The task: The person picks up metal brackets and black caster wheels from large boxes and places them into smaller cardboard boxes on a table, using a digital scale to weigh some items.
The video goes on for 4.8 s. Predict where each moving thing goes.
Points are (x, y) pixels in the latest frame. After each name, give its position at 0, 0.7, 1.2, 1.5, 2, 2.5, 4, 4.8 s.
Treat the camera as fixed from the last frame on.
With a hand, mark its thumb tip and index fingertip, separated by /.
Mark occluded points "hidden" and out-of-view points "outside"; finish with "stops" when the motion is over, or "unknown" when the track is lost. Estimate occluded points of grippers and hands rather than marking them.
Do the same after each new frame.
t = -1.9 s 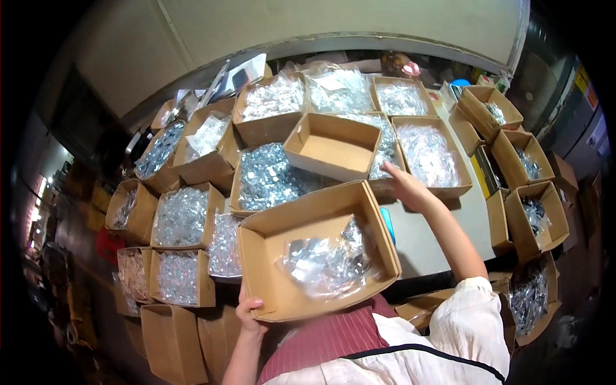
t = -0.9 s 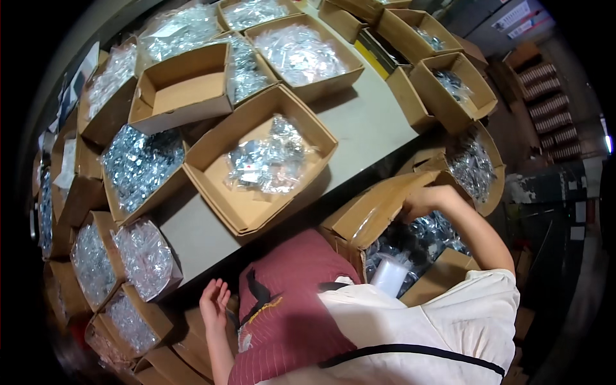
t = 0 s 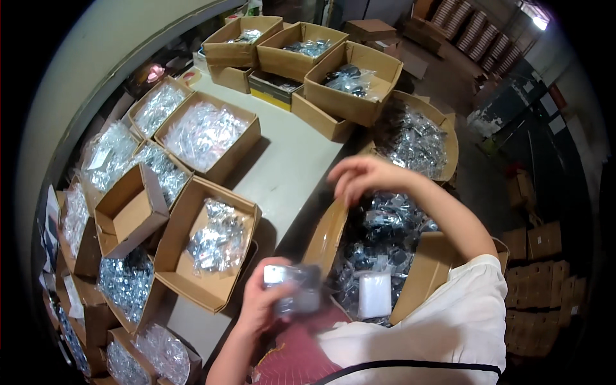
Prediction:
clear bag of black caster wheels: (294, 289) (216, 245) (216, 245) hidden hidden hidden hidden hidden
small clear bag of metal hardware: hidden (388, 158) (228, 189) (227, 236) hidden hidden hidden hidden
left hand: (292, 289)/(286, 263) (183, 314)/(175, 303) (219, 364)/(204, 362) outside outside outside outside outside
right hand: (349, 191)/(334, 181) (385, 150)/(389, 145) (241, 192)/(220, 178) (234, 244)/(227, 227) (212, 357)/(201, 351) outside outside outside

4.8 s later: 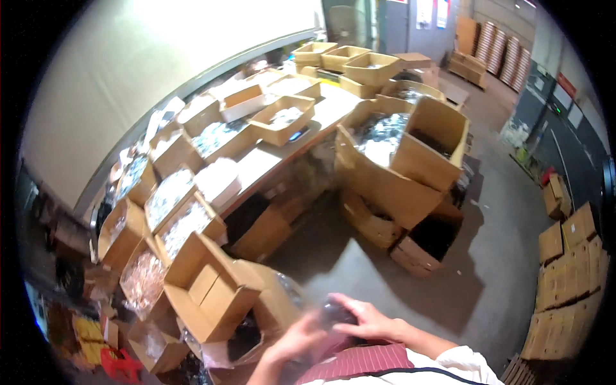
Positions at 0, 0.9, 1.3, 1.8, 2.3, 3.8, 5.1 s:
bunch of bagged black caster wheels: (332, 322) (272, 123) (289, 110) stops
bunch of black hex keys: hidden hidden hidden hidden (425, 158) (403, 116) (404, 122)
left hand: (326, 329)/(323, 315) (271, 115)/(270, 115) (278, 106)/(274, 103) (287, 113)/(290, 108) (374, 103)/(380, 99) (412, 94)/(420, 105) (402, 106)/(404, 107)
right hand: (337, 329)/(331, 297) (430, 165)/(426, 154) (411, 164)/(408, 156) (424, 169)/(426, 168) (430, 154)/(429, 156) (435, 161)/(435, 160) (440, 236)/(441, 236)

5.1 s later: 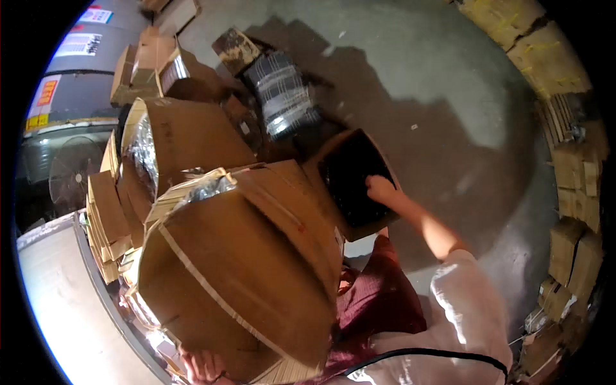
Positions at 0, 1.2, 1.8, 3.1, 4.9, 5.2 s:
wide brown cardboard tray with bagged parts: (189, 349) (189, 349) (189, 349) (186, 353) (83, 262) (89, 268)
bunch of bagged black caster wheels: (187, 355) (187, 355) (187, 355) (184, 359) (82, 276) (88, 285)
bunch of black hex keys: (218, 376) (185, 366) outside (180, 348) hidden hidden
bunch of black hex keys: hidden (355, 201) outside (180, 344) hidden hidden
left hand: (183, 357)/(179, 342) (187, 373)/(189, 357) outside (194, 363)/(187, 363) outside/(184, 384) outside
right hand: (368, 191)/(369, 186) (352, 198)/(357, 204) outside (164, 323)/(164, 319) (89, 275)/(93, 268) (104, 291)/(105, 289)

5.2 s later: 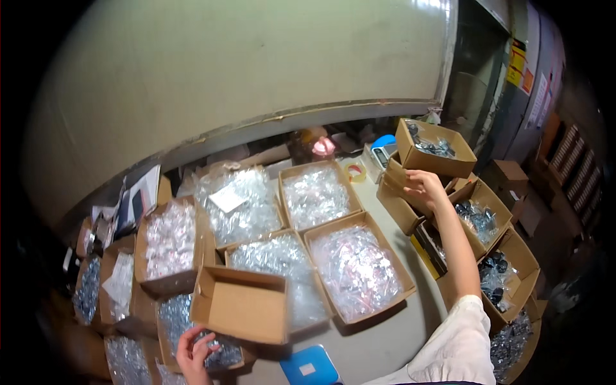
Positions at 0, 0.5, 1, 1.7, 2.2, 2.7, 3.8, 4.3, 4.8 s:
bunch of small clear hardware bags: hidden hidden hidden (84, 300) (107, 312) (117, 319) (132, 300) (167, 307) (220, 286)
left hand: (205, 345)/(198, 328) (140, 368)/(141, 359) (96, 307)/(94, 297) (77, 290)/(83, 292) (102, 292)/(106, 291) (114, 306)/(118, 299) (124, 283)/(130, 286) (160, 290)/(175, 282) (212, 258)/(218, 265)
right hand: (412, 178)/(408, 174) (330, 326)/(315, 312) (191, 368)/(175, 348) (137, 281)/(137, 274) (101, 267)/(106, 268) (182, 249)/(188, 248) (258, 235)/(260, 228) (252, 215)/(253, 213) (261, 197)/(265, 201)

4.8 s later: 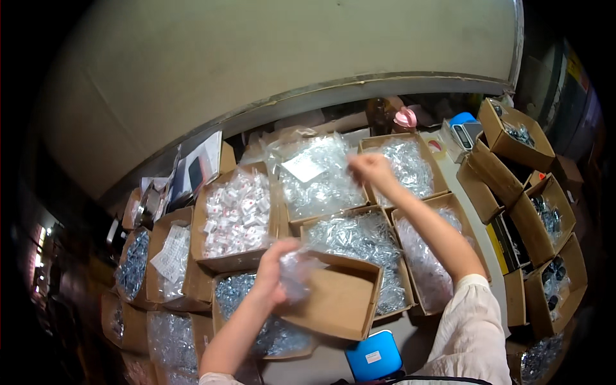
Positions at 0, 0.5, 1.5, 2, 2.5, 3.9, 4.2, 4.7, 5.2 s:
bunch of small clear hardware bags: (298, 272) (306, 278) (278, 323) (299, 339) (344, 345) (334, 345) (328, 345) (319, 348) (345, 345)
left hand: (291, 239)/(298, 247) (318, 247)/(319, 252) (266, 312)/(276, 312) (282, 348)/(288, 350) (335, 370)/(343, 356) (337, 358)/(339, 356) (330, 363)/(334, 358) (311, 362)/(315, 361) (343, 365)/(348, 364)
right hand: (347, 168)/(348, 173) (402, 174)/(401, 176) (445, 227)/(445, 225) (452, 213)/(460, 216) (337, 362)/(351, 364) (421, 363)/(450, 338) outside/(418, 359) (370, 382)/(416, 362) (372, 384)/(420, 362)

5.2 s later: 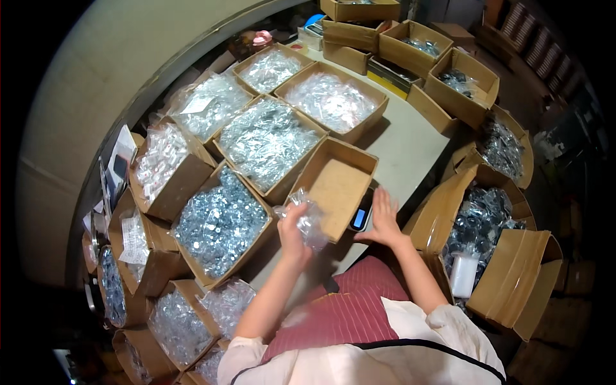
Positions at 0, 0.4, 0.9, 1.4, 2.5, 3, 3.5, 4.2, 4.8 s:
bunch of small clear hardware bags: (308, 220) (314, 213) (338, 205) stops
small bag of bluish metal brackets: hidden hidden hidden hidden (279, 199) (342, 190) stops
clear packets of screws: hidden hidden hidden hidden hidden hidden (165, 305) (215, 302) (248, 287)
left hand: (300, 204)/(305, 204) (312, 197)/(317, 196) (341, 192)/(327, 183) (266, 156)/(261, 154) (249, 195)/(257, 189) (179, 303)/(179, 304) (171, 294)/(168, 293) (222, 299)/(219, 299) (231, 273)/(239, 273)
right hand: (357, 238)/(380, 190) (354, 248)/(377, 207) (398, 209)/(412, 186) (406, 204)/(405, 200) (405, 178)/(402, 170) (400, 173)/(396, 164) (399, 167)/(394, 156) (406, 148)/(398, 140) (389, 155)/(378, 148)

